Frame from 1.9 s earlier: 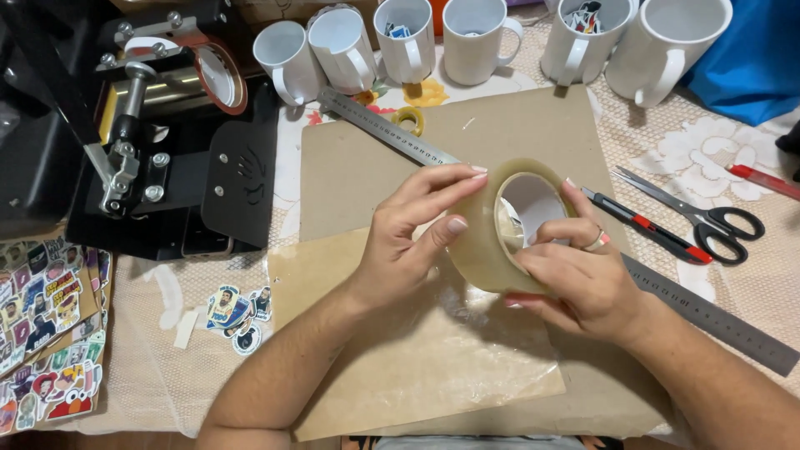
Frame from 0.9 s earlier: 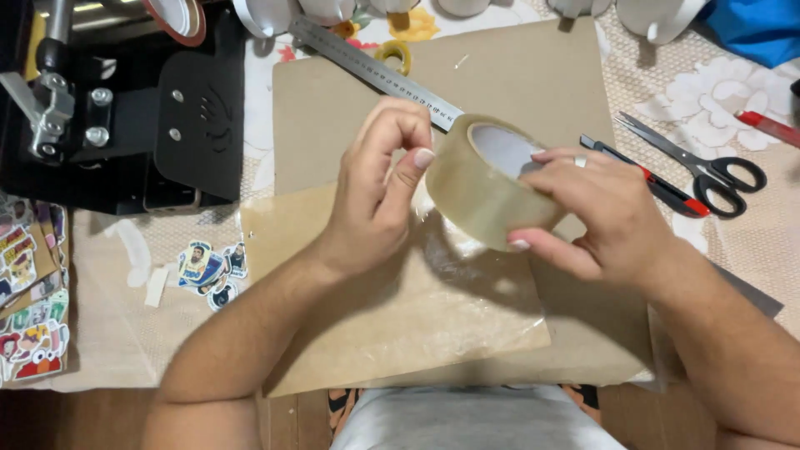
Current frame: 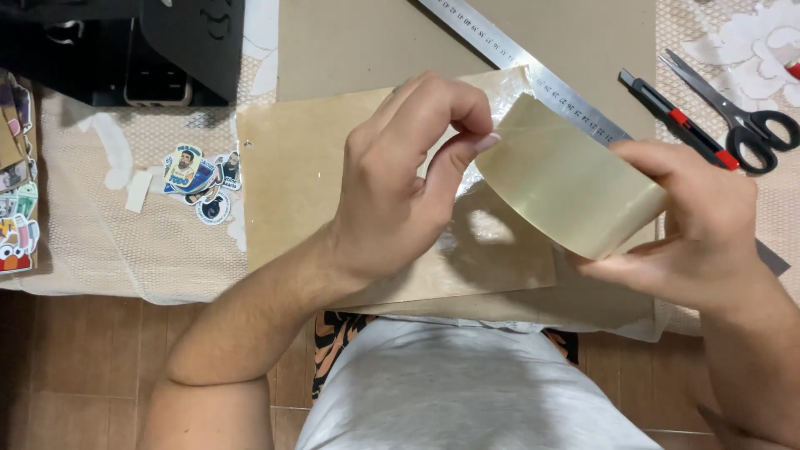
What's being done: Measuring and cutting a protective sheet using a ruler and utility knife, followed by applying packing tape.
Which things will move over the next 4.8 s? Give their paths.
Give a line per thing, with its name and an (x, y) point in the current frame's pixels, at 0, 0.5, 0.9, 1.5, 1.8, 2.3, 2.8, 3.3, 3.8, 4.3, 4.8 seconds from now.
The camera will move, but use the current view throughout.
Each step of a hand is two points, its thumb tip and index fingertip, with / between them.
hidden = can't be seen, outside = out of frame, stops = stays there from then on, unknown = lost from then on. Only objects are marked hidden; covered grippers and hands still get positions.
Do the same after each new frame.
large clear packing tape roll: (569, 179) (560, 169) (636, 216) (657, 243) (644, 243) (639, 239) (623, 235) (617, 240) (651, 239) (648, 242) (658, 243)
tape-covered brown sheet: (400, 200) (400, 200) (400, 200) (400, 200) (400, 200) (400, 200) (400, 200) (413, 180) (399, 196) (390, 204) (390, 204)
black and red utility knife: (679, 120) (679, 120) (679, 120) (679, 120) (679, 120) (679, 120) (679, 120) (679, 120) (679, 120) (681, 116) (587, 328)
left hand: (476, 128)/(479, 138) (417, 149)/(419, 156) (352, 191)/(348, 189) (397, 243)/(373, 217) (401, 242)/(376, 216) (391, 243)/(381, 231) (451, 338)/(471, 248) (505, 322)/(547, 248) (499, 336)/(545, 257) (588, 257)/(632, 221) (603, 247)/(640, 239)
right hand: (565, 235)/(608, 160) (604, 206)/(612, 146) (668, 254)/(674, 175) (648, 282)/(634, 212) (632, 284)/(607, 211) (627, 280)/(598, 208) (610, 278)/(586, 208) (608, 282)/(586, 217) (693, 231)/(705, 131) (691, 138)/(696, 124) (588, 363)/(607, 337)

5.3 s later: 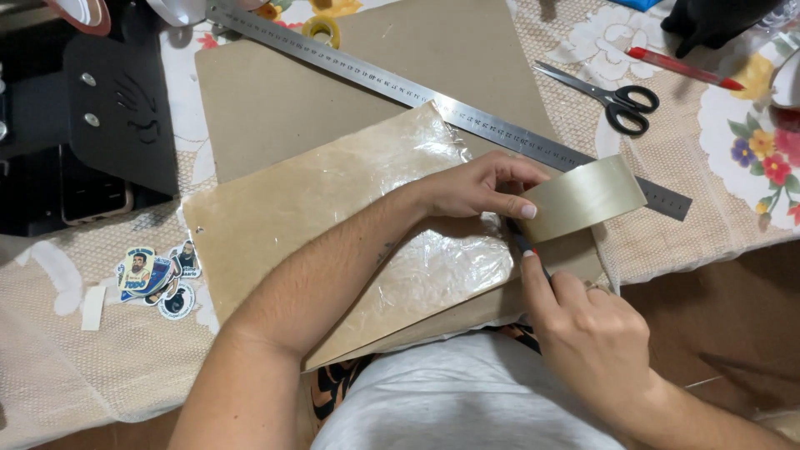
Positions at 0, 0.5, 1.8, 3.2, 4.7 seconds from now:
large clear packing tape roll: (582, 198) (584, 164) (551, 32) stops
tape-covered brown sheet: (350, 238) (350, 238) (362, 224) (367, 224) (308, 244)
black and red utility knife: (528, 252) (789, 216) (612, 77) stops
long steel ruler: (458, 115) (458, 115) (458, 115) (497, 120) (445, 172)
left hand: (536, 213)/(569, 200) (546, 178)/(577, 167) (425, 243)/(413, 179) (347, 144)/(334, 141) (361, 165)/(342, 129)
right hand: (560, 285)/(533, 257) outside/(758, 266) (478, 304)/(442, 247) (536, 145)/(539, 140) (540, 242)/(547, 208)

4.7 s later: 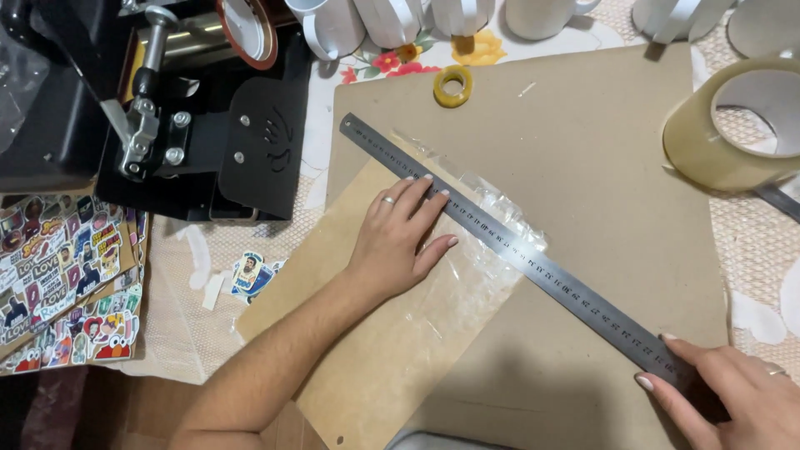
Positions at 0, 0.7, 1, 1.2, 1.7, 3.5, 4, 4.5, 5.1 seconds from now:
tape-covered brown sheet: (381, 300) (398, 267) (398, 267) (398, 267) (398, 267) (398, 267) (398, 267) (398, 267) (390, 295)
long steel ruler: (544, 273) (586, 274) (613, 289) (613, 289) (613, 289) (613, 289) (613, 289) (613, 289) (559, 261)
left hand: (453, 237)/(443, 196) (452, 243)/(422, 172) (452, 241)/(423, 176) (450, 239)/(422, 176) (447, 240)/(419, 177) (438, 229)/(419, 169) (436, 235)/(415, 175) (454, 244)/(425, 181) (453, 243)/(426, 175)
right hand: (645, 376)/(670, 339) (710, 285)/(733, 294) outside outside outside unknown

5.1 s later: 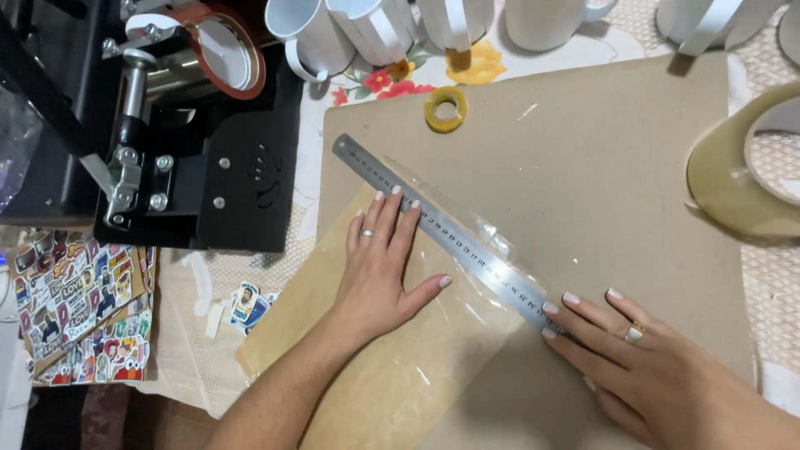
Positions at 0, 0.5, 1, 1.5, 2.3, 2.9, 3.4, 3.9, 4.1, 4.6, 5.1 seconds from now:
tape-covered brown sheet: (381, 331) (379, 317) (379, 317) (379, 317) (361, 339) (347, 342) (353, 344) (363, 326) stops
long steel ruler: (550, 319) (552, 311) (551, 306) (556, 314) (576, 322) (584, 336) (580, 351) (574, 345) (570, 344) (569, 338) (565, 339)
left hand: (446, 278)/(417, 206) (447, 278)/(424, 208) (448, 278)/(425, 207) (447, 279)/(426, 208) (475, 274)/(418, 194) (470, 286)/(423, 198) (467, 282)/(426, 202) (488, 279)/(417, 193) (488, 279)/(413, 191) stops
right hand: (589, 392)/(550, 336) (595, 382)/(562, 337) (604, 381)/(568, 337) (613, 376)/(565, 337) (599, 381)/(567, 328) (609, 380)/(571, 333) (601, 385)/(568, 346) (595, 386)/(563, 344) stops

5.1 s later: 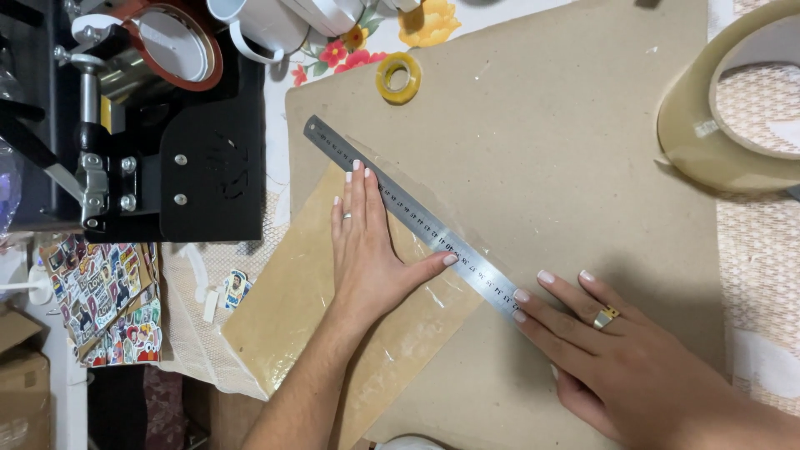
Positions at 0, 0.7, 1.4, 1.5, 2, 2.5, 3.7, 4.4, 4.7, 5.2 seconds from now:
black and red utility knife: outside outside outside outside outside (707, 210) (318, 169) (301, 176) (307, 176) (317, 186)
long steel ruler: (531, 315) (532, 316) (528, 298) stops
left hand: (454, 258)/(369, 171) (453, 256)/(372, 169) (459, 254)/(373, 170) (459, 253)/(372, 169) (460, 254)/(370, 172) (467, 258)/(366, 174) (465, 257)/(367, 167) (450, 275)/(367, 175) (444, 272)/(365, 176) (450, 272)/(369, 180)
right hand: (557, 367)/(521, 323) (555, 365)/(522, 322) (555, 362)/(529, 325) (555, 362)/(529, 325) outside outside (370, 171)/(365, 155) (362, 185)/(352, 167) (367, 180)/(355, 163) (376, 189)/(370, 170)

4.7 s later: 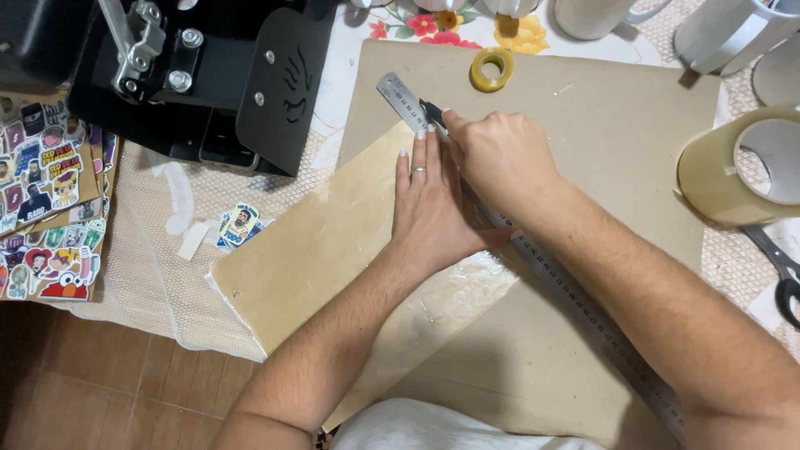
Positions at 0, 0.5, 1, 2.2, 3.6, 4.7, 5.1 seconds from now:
black and red utility knife: (435, 116) (448, 128) (476, 154) (601, 291) (511, 147) (428, 91) (412, 76)
right hand: (462, 142)/(449, 124) (474, 151)/(465, 134) (505, 180)/(491, 159) (635, 344)/(620, 293) (491, 132)/(523, 139) (418, 77)/(446, 81) (396, 49)/(427, 54)

